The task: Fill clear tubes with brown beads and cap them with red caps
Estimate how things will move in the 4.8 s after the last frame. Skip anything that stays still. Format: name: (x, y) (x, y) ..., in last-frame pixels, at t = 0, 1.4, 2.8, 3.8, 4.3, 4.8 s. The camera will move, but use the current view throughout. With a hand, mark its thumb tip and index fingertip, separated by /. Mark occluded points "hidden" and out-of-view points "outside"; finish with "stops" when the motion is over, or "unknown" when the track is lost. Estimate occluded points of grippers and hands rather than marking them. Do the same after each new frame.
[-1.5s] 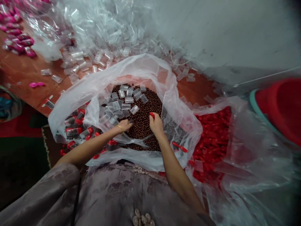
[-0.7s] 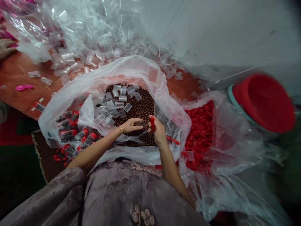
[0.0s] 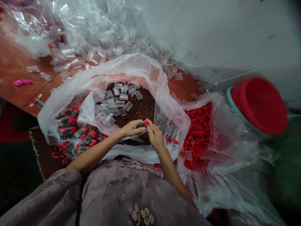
clear plastic tube: hidden hidden (132, 121) (142, 125) (143, 125) (145, 129)
red cap: (174, 141) (174, 140) (144, 110) (148, 116) (151, 121) (151, 131)
right hand: (148, 127)/(145, 119) (176, 137)/(176, 141) (143, 110)/(142, 108) unknown

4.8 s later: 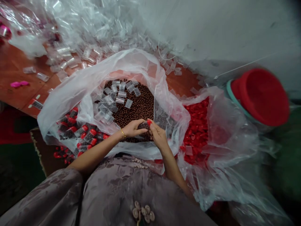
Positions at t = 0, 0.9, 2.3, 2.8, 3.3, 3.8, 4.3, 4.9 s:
clear plastic tube: (143, 126) (147, 146) hidden hidden hidden hidden hidden hidden
red cap: (150, 127) (150, 146) hidden hidden hidden hidden hidden hidden
clear plastic tube: (129, 104) (129, 104) (127, 103) (123, 109) (124, 112) (125, 114) (122, 120) (127, 113)
handful of red caps: hidden hidden hidden hidden (201, 135) (165, 122) (163, 122) (169, 129)
left hand: (147, 130)/(146, 127) (147, 152)/(147, 146) (132, 105)/(128, 101) (130, 112)/(121, 104) (129, 115)/(125, 115) (128, 117)/(125, 114) (123, 123)/(122, 121) (130, 115)/(128, 118)

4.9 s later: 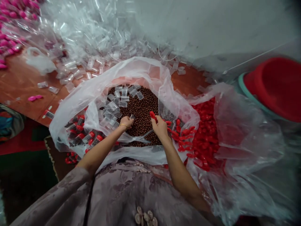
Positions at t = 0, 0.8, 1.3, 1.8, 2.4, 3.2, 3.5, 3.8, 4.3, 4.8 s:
clear plastic tube: (131, 118) (137, 121) (136, 126) (142, 131) (145, 134) (149, 146) (150, 145) (150, 150) (116, 146) hidden
red cap: (153, 116) (154, 118) (153, 120) (150, 125) (150, 133) (154, 148) (157, 146) (156, 152) (121, 145) hidden
left hand: (134, 119)/(133, 122) (139, 125)/(140, 120) (139, 132)/(140, 125) (144, 137)/(145, 131) (151, 141)/(148, 137) (148, 153)/(149, 148) (150, 151)/(149, 150) (150, 155)/(151, 153) (118, 150)/(117, 149) (102, 131)/(104, 128)
right hand: (152, 118)/(151, 117) (151, 120)/(149, 120) (149, 122)/(148, 125) (150, 130)/(148, 121) (152, 140)/(149, 128) (151, 130)/(145, 122) (162, 125)/(143, 121) (153, 132)/(142, 124) (149, 133)/(144, 127) (163, 133)/(163, 133)

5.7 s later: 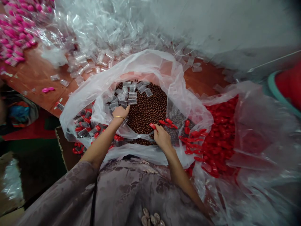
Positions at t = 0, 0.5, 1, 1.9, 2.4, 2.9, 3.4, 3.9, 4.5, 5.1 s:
clear plastic tube: (125, 120) (141, 125) (142, 112) (150, 126) (150, 131) (155, 139) (139, 146) hidden hidden hidden
red cap: (153, 126) (160, 113) (146, 105) (156, 121) (155, 128) (161, 139) (143, 148) hidden hidden hidden
red cap: hidden hidden hidden hidden hidden hidden hidden (163, 125) (167, 128) (163, 118)
left hand: (130, 106)/(123, 111) (143, 123)/(140, 129) (144, 114)/(144, 113) (152, 132)/(153, 126) (156, 137)/(154, 134) (154, 145)/(154, 142) (139, 148)/(138, 145) (105, 124)/(104, 121) (140, 110)/(134, 111) (142, 123)/(139, 123)
right hand: (156, 130)/(153, 125) (160, 116)/(158, 113) (146, 109)/(143, 108) (161, 125)/(156, 119) (158, 135)/(154, 124) unknown

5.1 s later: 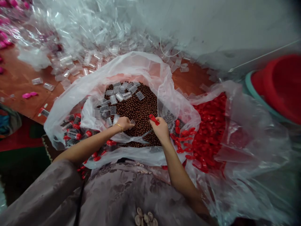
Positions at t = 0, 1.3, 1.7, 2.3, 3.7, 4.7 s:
clear plastic tube: (132, 123) (143, 125) (144, 130) (143, 135) hidden hidden
red cap: (154, 119) hidden (152, 127) (147, 134) hidden hidden
clear plastic tube: (116, 122) (116, 122) (116, 122) (116, 122) (116, 123) (127, 113)
red cap: hidden hidden hidden hidden (162, 121) (141, 106)
left hand: (134, 125)/(131, 126) (143, 128)/(146, 122) (147, 133)/(149, 128) (145, 140)/(145, 138) (113, 120)/(115, 116) (129, 115)/(124, 112)

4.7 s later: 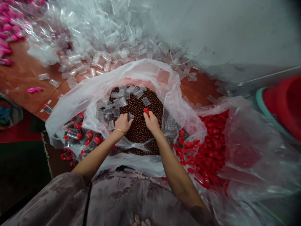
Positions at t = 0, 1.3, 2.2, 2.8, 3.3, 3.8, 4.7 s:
clear plastic tube: (130, 117) (148, 133) (146, 141) (148, 154) (77, 132) hidden hidden
red cap: (146, 112) (156, 130) (151, 140) (153, 155) (81, 133) hidden hidden
clear plastic tube: (146, 101) (146, 101) (146, 101) (146, 101) (146, 101) (146, 100) (139, 118)
red cap: hidden hidden hidden hidden (176, 146) (157, 126) (144, 115)
left hand: (133, 120)/(128, 116) (150, 136)/(151, 130) (149, 145)/(146, 141) (148, 158)/(148, 153) (89, 134)/(84, 129) (146, 104)/(149, 105) (143, 122)/(142, 122)
right hand: (145, 113)/(144, 114) (156, 134)/(152, 127) (158, 141)/(151, 138) (160, 134)/(145, 126) (175, 147)/(177, 146) (155, 127)/(156, 124) (143, 117)/(141, 116)

